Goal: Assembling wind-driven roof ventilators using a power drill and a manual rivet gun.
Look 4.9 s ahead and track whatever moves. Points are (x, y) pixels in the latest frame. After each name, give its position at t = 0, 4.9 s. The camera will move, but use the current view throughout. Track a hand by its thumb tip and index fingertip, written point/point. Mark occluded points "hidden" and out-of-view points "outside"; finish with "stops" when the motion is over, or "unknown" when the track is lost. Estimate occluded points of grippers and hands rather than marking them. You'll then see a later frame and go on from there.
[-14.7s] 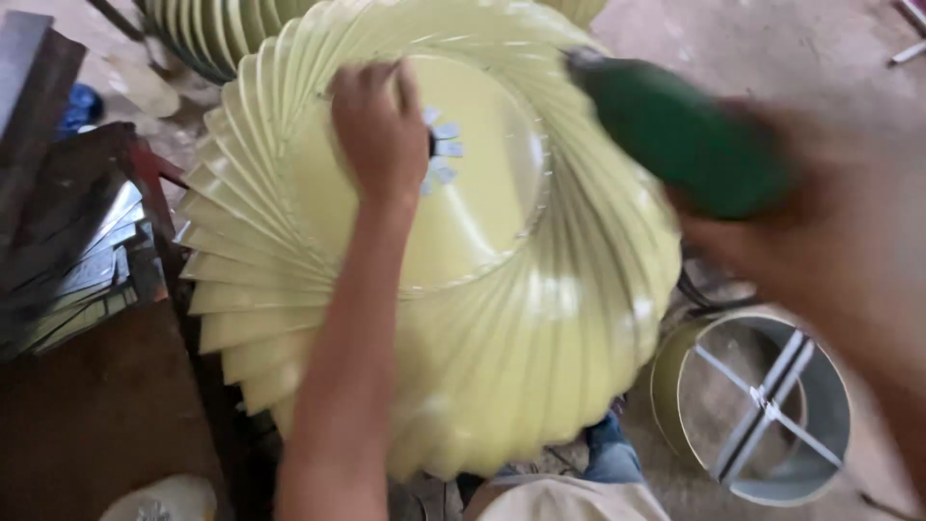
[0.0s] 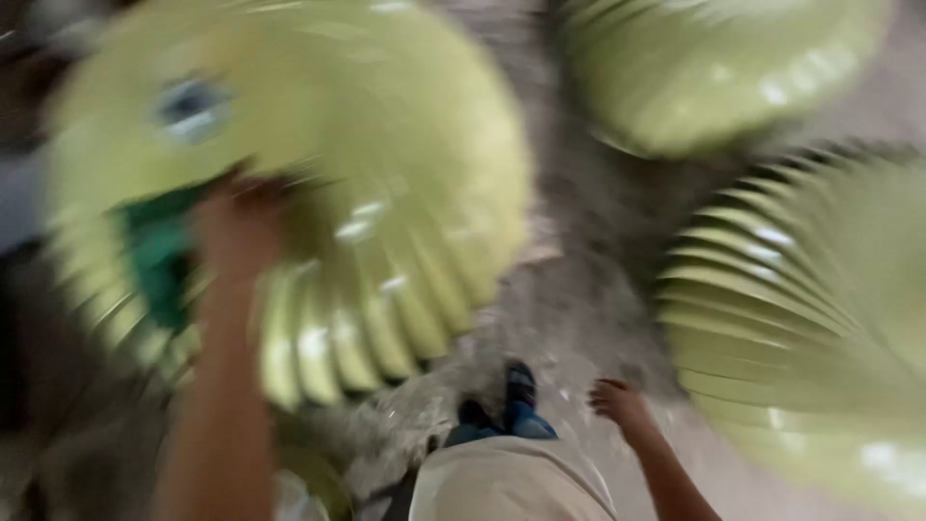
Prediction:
left hand: (213, 191)/(235, 167) (373, 243)/(425, 241)

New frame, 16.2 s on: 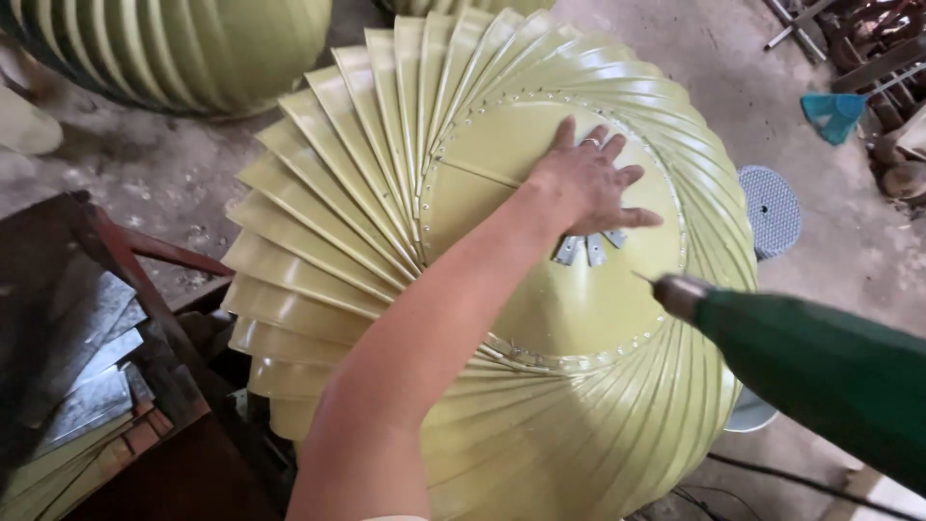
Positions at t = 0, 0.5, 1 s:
left hand: (658, 218)/(639, 164) (539, 293)/(525, 292) outside

